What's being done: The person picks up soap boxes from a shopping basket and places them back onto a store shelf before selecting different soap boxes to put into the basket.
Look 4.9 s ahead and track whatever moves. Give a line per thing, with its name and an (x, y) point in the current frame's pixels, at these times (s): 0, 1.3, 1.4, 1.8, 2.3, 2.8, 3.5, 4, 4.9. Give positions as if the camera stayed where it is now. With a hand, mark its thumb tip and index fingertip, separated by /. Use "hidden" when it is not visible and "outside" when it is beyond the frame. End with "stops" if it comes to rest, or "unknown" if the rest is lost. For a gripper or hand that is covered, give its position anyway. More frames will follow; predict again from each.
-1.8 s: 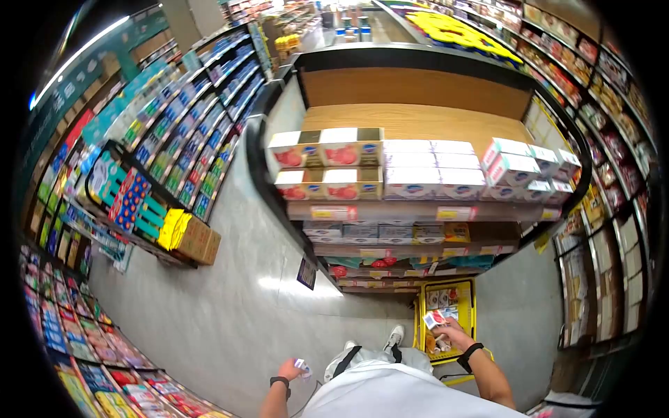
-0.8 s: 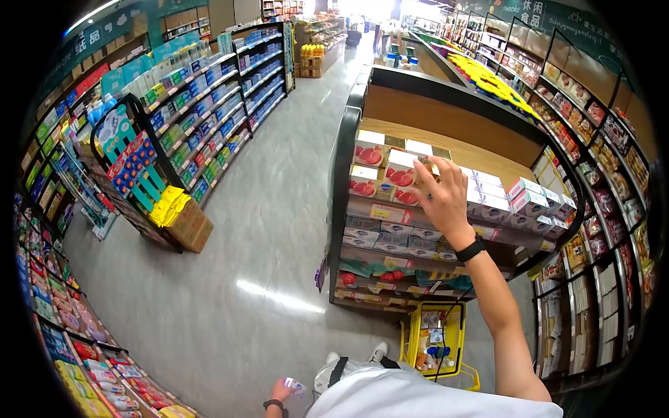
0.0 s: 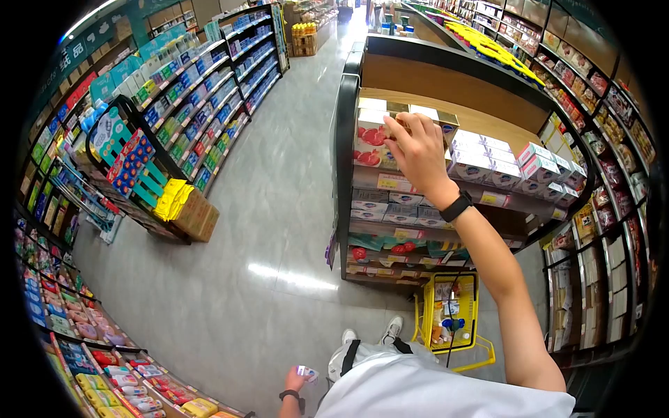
white and lavender soap box: (307, 373) (362, 302) (376, 302) (416, 307) (508, 139) (475, 137) stops
left hand: (311, 373)/(302, 367) (357, 300)/(353, 285) (374, 300)/(370, 283) (416, 309)/(416, 293) (364, 310)/(357, 306) (327, 354)/(322, 357) (329, 349)/(326, 350) stops
right hand: (393, 140)/(389, 117) (399, 291)/(397, 278) (406, 291)/(404, 275) (430, 307)/(427, 291) (523, 145)/(522, 122) (485, 137)/(480, 119) stops

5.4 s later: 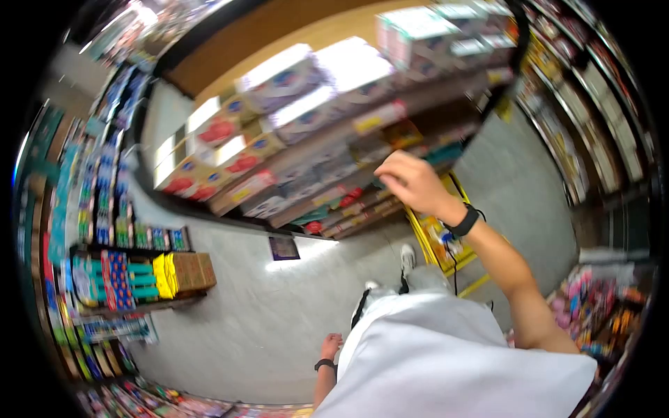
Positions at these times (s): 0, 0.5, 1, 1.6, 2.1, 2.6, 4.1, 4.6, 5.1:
white and blue soap box: hidden (449, 217) (449, 217) (444, 216) (418, 213) (373, 269) (354, 293) (333, 312) (332, 342)
white and gold pomegranate soap box: hidden (441, 196) (441, 196) (441, 196) (441, 196) (441, 196) (440, 256) (404, 233) (243, 134)
left hand: (340, 332)/(339, 333) (321, 306)/(320, 305) (354, 273)/(349, 271) (365, 275)/(361, 271) (415, 229)/(401, 218) (386, 271)/(379, 264) (354, 291)/(340, 283) (340, 317)/(328, 311) (340, 346)/(329, 344)
right hand: (388, 178)/(385, 172) (449, 267)/(449, 268) (446, 220)/(448, 218) (445, 211)/(455, 220) (423, 204)/(423, 210) (434, 204)/(431, 210) (441, 253)/(439, 254) (407, 237)/(407, 220) (258, 137)/(217, 119)

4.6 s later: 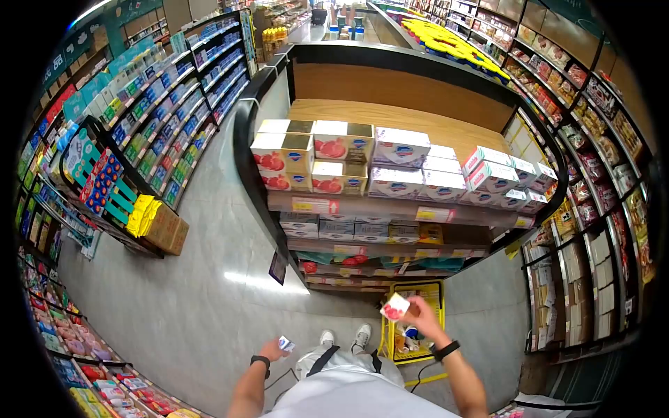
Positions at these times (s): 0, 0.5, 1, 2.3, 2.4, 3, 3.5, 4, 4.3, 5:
white and blue soap box: (285, 345) (264, 371) (268, 369) (291, 318) (305, 303) (345, 291) (359, 267) (380, 225) (384, 228) (367, 224)
white and gold pomegranate soap box: (397, 307) (365, 166) (359, 155) (346, 153) stops
left hand: (291, 353)/(281, 342) (272, 378)/(262, 371) (274, 371)/(267, 369) (294, 317)/(292, 306) (306, 302)/(305, 291) (333, 281)/(342, 273) (330, 301)/(328, 296) (278, 361)/(274, 363) (278, 377)/(276, 380) (276, 375)/(276, 377)
right hand: (402, 311)/(406, 298) (386, 179)/(375, 146) (373, 164)/(365, 140) (352, 272)/(350, 261) (345, 291)/(343, 277) (355, 296)/(355, 276) (368, 274)/(369, 255) (373, 241)/(374, 228) (373, 236)/(379, 221) (354, 233)/(357, 214)

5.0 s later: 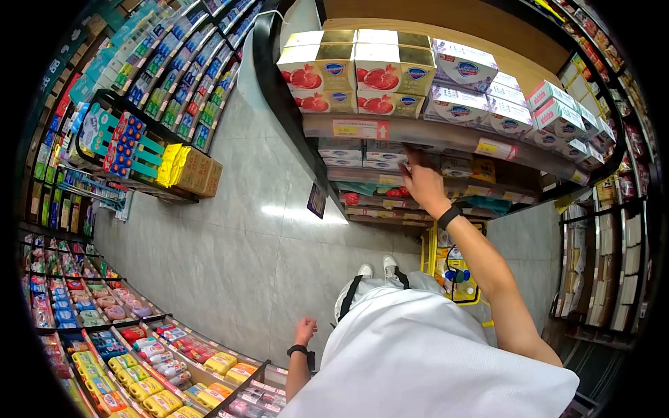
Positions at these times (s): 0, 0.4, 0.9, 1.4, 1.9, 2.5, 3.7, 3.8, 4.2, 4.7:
left hand: (315, 316)/(314, 318) (315, 318)/(315, 320) (310, 310)/(308, 313) (298, 301)/(297, 302) (303, 321)/(303, 324) (313, 298)/(310, 300) (418, 261)/(410, 257) (415, 262)/(410, 260) (401, 273)/(399, 269) (406, 271)/(402, 268)
right hand: (403, 164)/(406, 143) (399, 170)/(403, 146) (419, 217)/(417, 205) (378, 175)/(377, 163) (370, 183)/(372, 174) (444, 320)/(447, 319) (458, 241)/(466, 241) (456, 239)/(465, 239) (457, 240)/(464, 238) (451, 243)/(460, 240)

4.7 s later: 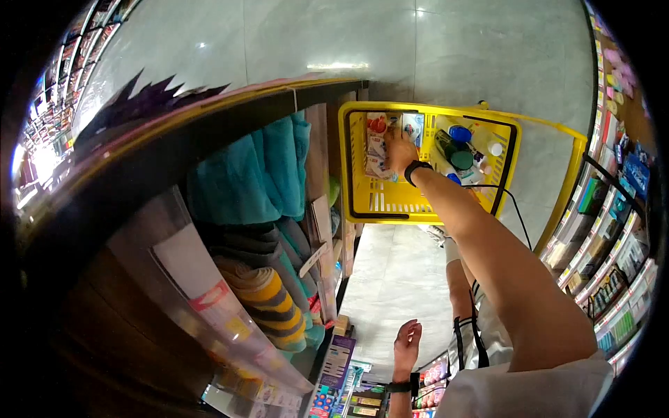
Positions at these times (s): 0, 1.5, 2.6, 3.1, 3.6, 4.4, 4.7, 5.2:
white and lavender soap box: (380, 146) (440, 322) (432, 356) (446, 350) (452, 347) (432, 356) (433, 350) (439, 357)
white and green soap box: (380, 167) (381, 167) (443, 385) outside hidden hidden hidden hidden
left hand: (419, 325)/(415, 319) (438, 323)/(428, 319) (431, 358)/(421, 354) (445, 351)/(437, 349) (450, 349)/(446, 342) (431, 360)/(427, 355) (431, 352)/(427, 350) (437, 360)/(433, 358)
right hand: (392, 156)/(387, 130) (378, 170)/(382, 149) (439, 399)/(431, 381) outside unknown

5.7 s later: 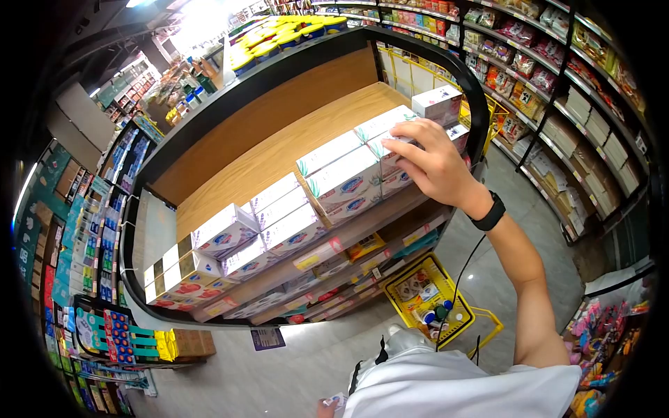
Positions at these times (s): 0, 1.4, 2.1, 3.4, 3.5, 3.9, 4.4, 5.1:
white and lavender soap box: (336, 401) (294, 375) (318, 372) (263, 208) (263, 208) (264, 206) (260, 214) (224, 260)
white and green soap box: (395, 149) (397, 124) (420, 124) stops
left hand: (337, 399)/(327, 400) (287, 376)/(284, 370) (323, 376)/(308, 354) outside (323, 417)/outside stops
right hand: (405, 157)/(391, 140) (354, 169)/(341, 136) (332, 380)/(302, 358) (271, 211)/(253, 189) (271, 211)/(252, 187) (272, 213)/(254, 187) (240, 231)/(229, 200) (223, 260)/(216, 250)

